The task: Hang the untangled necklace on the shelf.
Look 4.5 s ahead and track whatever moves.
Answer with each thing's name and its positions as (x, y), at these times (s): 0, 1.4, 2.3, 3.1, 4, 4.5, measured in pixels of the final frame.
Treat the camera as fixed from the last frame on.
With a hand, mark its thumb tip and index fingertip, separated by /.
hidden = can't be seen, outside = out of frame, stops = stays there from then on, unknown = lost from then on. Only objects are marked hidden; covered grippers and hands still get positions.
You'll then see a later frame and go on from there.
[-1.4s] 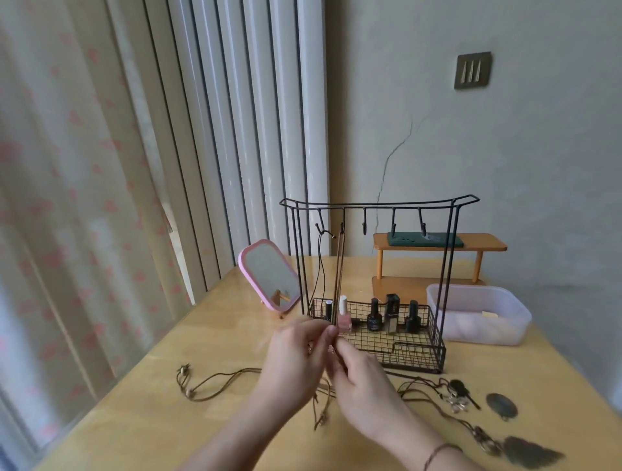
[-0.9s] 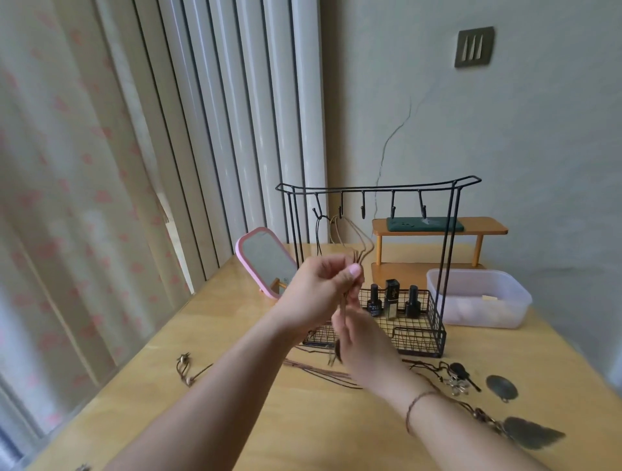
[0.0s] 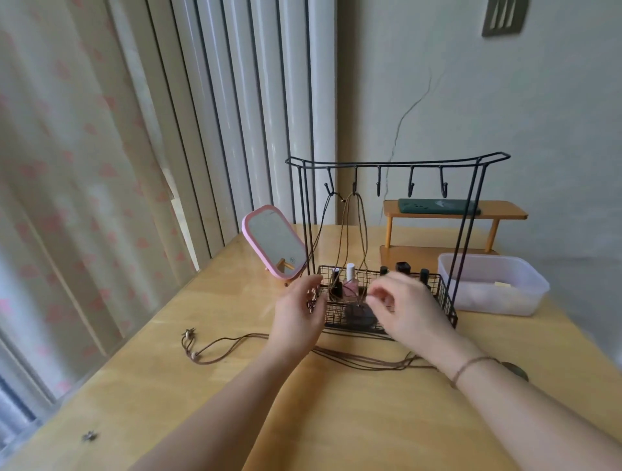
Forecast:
brown cord necklace with round pendant: (355, 260) (377, 255) stops
brown cord necklace with leaf pendant: (355, 361) (439, 238) (391, 270) (410, 223) (376, 266) (383, 251)
black cord necklace with silver butterfly: (369, 368) (369, 368) (369, 368) (369, 368) (369, 368) (384, 363)
left hand: (322, 295)/(322, 279) (398, 230)/(394, 238) (384, 256)/(382, 269) (414, 201)/(416, 214) (363, 293)/(363, 275) (386, 371)/(378, 368)
right hand: (366, 297)/(364, 291) (455, 240)/(443, 262) (367, 293)/(357, 293) (385, 238)/(380, 244) (397, 321)/(390, 317) (390, 360)/(396, 372)

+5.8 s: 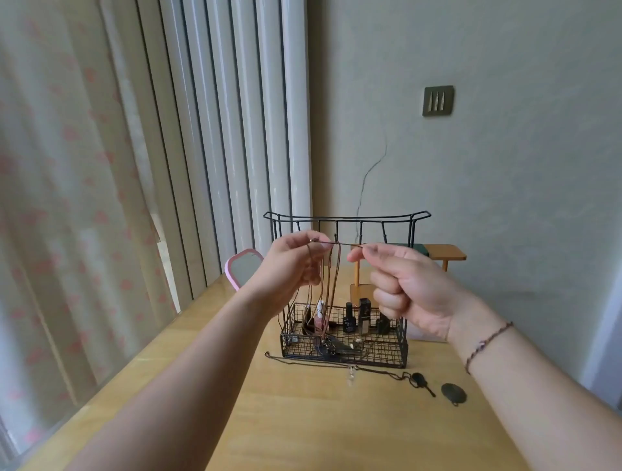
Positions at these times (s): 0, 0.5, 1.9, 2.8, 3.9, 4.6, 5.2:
black cord necklace with silver butterfly: (345, 257) (343, 267) (347, 275) stops
black cord necklace with guitar pendant: (350, 368) (350, 368) (350, 368) (350, 370) (360, 360) (360, 356) (365, 334)
left hand: (326, 246)/(332, 250) (346, 224)/(346, 233) (350, 241)/(364, 249) (331, 365)/(341, 367) (366, 283)/(376, 306) (377, 273)/(388, 294) (372, 244)/(380, 252)
right hand: (364, 250)/(351, 265) (372, 219)/(373, 229) (346, 303)/(352, 320) (373, 374)/(366, 358) (383, 283)/(367, 281) (384, 253)/(374, 268) (389, 221)/(383, 218)

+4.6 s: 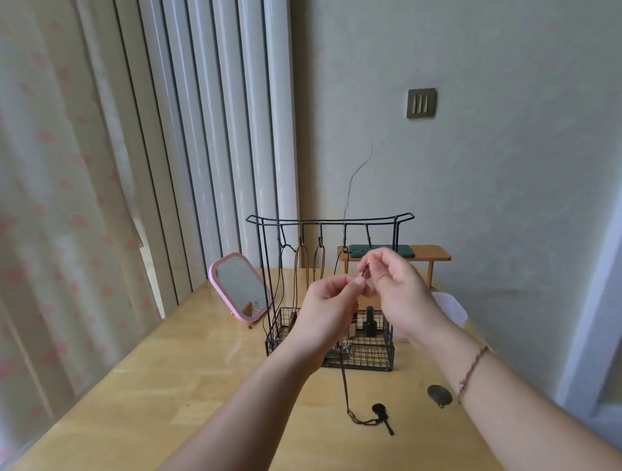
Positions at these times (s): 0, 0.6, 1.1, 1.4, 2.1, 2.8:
black cord necklace with guitar pendant: (343, 364) (350, 344) (367, 333) (369, 334) (374, 289) (370, 301)
left hand: (360, 277)/(372, 299) (357, 247)/(366, 255) (376, 314)/(379, 336) (368, 330)/(381, 329) (369, 261)/(382, 282) (367, 327)/(363, 341)
right hand: (368, 257)/(358, 272) (374, 224)/(367, 220) (369, 282)/(363, 295) (369, 374)/(366, 390) (364, 318)/(355, 319) (377, 383)/(367, 373)

